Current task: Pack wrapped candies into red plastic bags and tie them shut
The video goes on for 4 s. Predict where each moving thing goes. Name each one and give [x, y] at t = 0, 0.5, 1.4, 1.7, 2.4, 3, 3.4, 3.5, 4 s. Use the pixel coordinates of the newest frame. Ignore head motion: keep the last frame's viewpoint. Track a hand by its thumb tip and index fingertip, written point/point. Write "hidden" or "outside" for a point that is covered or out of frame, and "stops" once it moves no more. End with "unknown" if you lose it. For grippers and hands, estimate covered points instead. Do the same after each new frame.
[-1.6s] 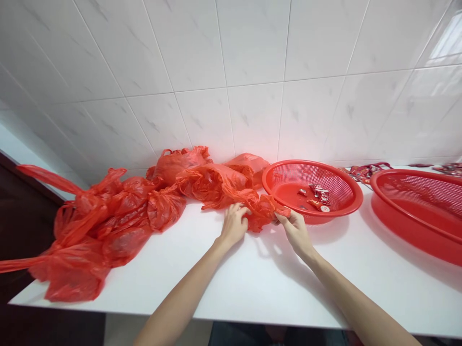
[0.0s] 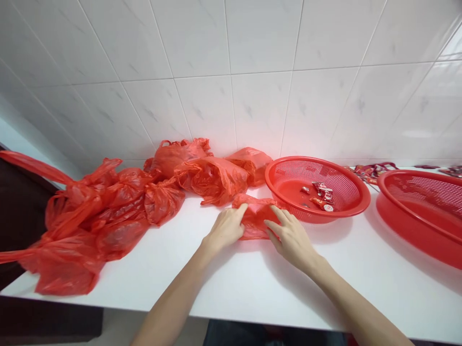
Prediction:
red plastic bag: [256, 217] [258, 216] [254, 225] [255, 230] [257, 232] [258, 236] stops
left hand: [234, 224]/[246, 218] [248, 219]/[258, 219] [243, 229]/[235, 232] [238, 231]/[231, 232] [243, 233]/[253, 232] [231, 243]/[235, 238] [242, 230]/[245, 239] [236, 235]/[239, 241] [237, 227]/[245, 230]
right hand: [268, 227]/[263, 226] [269, 230]/[267, 230] [263, 229]/[258, 230] [266, 237]/[270, 236] [265, 250]/[263, 233] [275, 250]/[286, 249] [273, 240]/[274, 240] [276, 247]/[277, 238] [279, 245]/[281, 238]

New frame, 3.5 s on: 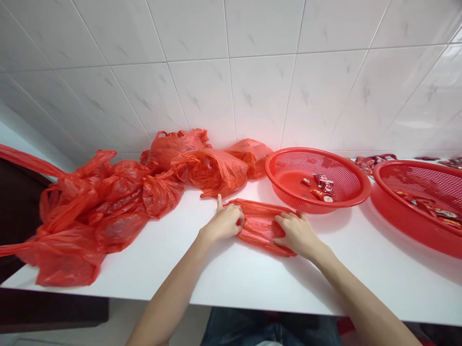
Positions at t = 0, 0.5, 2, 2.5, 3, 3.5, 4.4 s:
red plastic bag: [260, 228] [261, 229] [296, 225] [295, 233] [296, 237] [283, 219] [275, 213]
red plastic colander basket: [318, 179] [318, 179] [318, 179] [314, 177] [317, 152] [298, 136] [281, 139]
bunch of wrapped candies: [321, 186] [321, 186] [321, 186] [321, 182] [325, 158] [291, 176] [269, 208]
left hand: [236, 227]/[240, 233] [237, 219]/[245, 222] [259, 215]/[264, 218] [255, 220]/[270, 216] [259, 217]/[267, 216] [253, 203]/[256, 197] [251, 205]/[253, 194]
right hand: [276, 238]/[277, 230] [279, 236]/[281, 229] [327, 190]/[321, 197] [326, 188]/[324, 200] [331, 184]/[334, 187] [311, 182]/[313, 186] [307, 186]/[305, 192]

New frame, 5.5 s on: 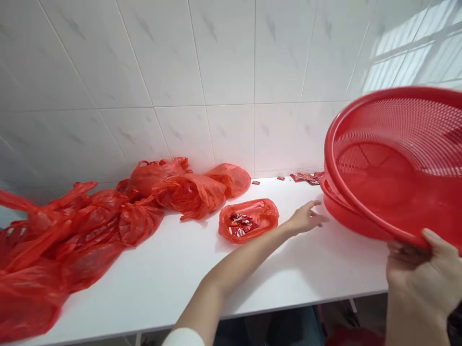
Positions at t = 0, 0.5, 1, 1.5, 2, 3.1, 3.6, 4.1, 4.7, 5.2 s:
red plastic bag: [248, 220] [248, 220] [248, 220] [248, 220] [248, 220] [243, 227] stops
red plastic colander basket: [401, 168] [407, 196] [412, 220] [390, 215] [377, 208] [352, 204] stops
red plastic colander basket: [350, 213] [356, 205] [301, 191] [290, 189] stops
left hand: [328, 220]/[324, 204] [341, 203]/[344, 206] [272, 184]/[269, 185] [262, 191]/[265, 192] [247, 196]/[251, 192] [236, 225]/[240, 219] [239, 220]/[244, 219] [237, 215]/[239, 216] [243, 224]/[245, 221] [243, 221]/[247, 220]

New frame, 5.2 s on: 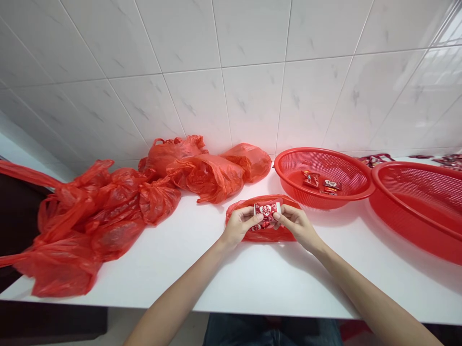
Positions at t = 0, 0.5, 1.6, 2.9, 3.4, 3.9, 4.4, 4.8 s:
left hand: [266, 214]/[269, 211] [263, 213]/[265, 208] [257, 220]/[258, 207] [257, 227]/[261, 212] [257, 227]/[262, 211] [256, 225]/[263, 210] [252, 219]/[257, 203] [243, 214]/[251, 208]
right hand: [273, 213]/[274, 221] [271, 216]/[267, 215] [272, 220]/[272, 195] [271, 230]/[262, 219] [271, 230]/[262, 219] [272, 230]/[263, 218] [274, 228]/[265, 217] [276, 223]/[269, 219]

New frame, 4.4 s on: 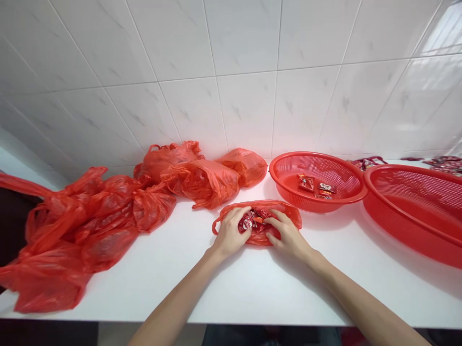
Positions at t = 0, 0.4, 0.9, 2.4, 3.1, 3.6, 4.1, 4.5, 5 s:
red plastic bag: [258, 223] [256, 220] [259, 220] [256, 227] [255, 219] [251, 222] [249, 216] [250, 222] [256, 218]
bunch of wrapped candies: [253, 221] [254, 222] [258, 224] [257, 231] [255, 221] [253, 222] [255, 217] hidden hidden
left hand: [247, 225]/[252, 209] [239, 220]/[247, 214] [253, 223]/[258, 215] [245, 223]/[252, 214] [233, 220]/[240, 220] [217, 234]/[208, 240] [201, 195]/[209, 189] [236, 163]/[233, 147] [257, 164]/[256, 165]
right hand: [270, 233]/[261, 223] [271, 228]/[264, 224] [274, 221]/[267, 210] [269, 232]/[267, 226] [290, 213]/[278, 207] [281, 212]/[280, 205] [286, 204]/[284, 205] [298, 163]/[299, 171] [267, 185]/[266, 170]

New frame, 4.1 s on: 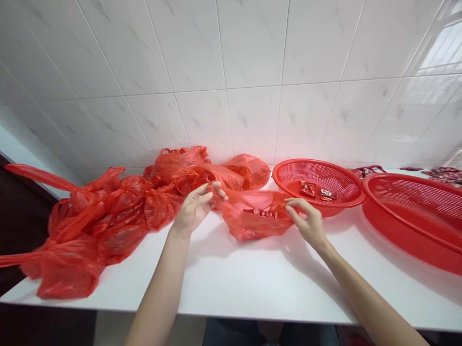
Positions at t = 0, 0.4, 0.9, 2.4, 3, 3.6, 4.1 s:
red plastic bag: [255, 214] [257, 216] [264, 212] [259, 203] [262, 207] [268, 211] [267, 213]
left hand: [213, 193]/[219, 188] [246, 165]/[242, 151] [265, 166]/[263, 167] [222, 153]/[223, 165] [238, 163]/[238, 157] [263, 175]/[266, 171] [262, 171]/[261, 176]
right hand: [289, 205]/[287, 207] [300, 166]/[301, 174] [273, 184]/[272, 172] [288, 158]/[288, 169] [284, 159]/[284, 170] [264, 178]/[266, 186] [261, 188]/[261, 190]

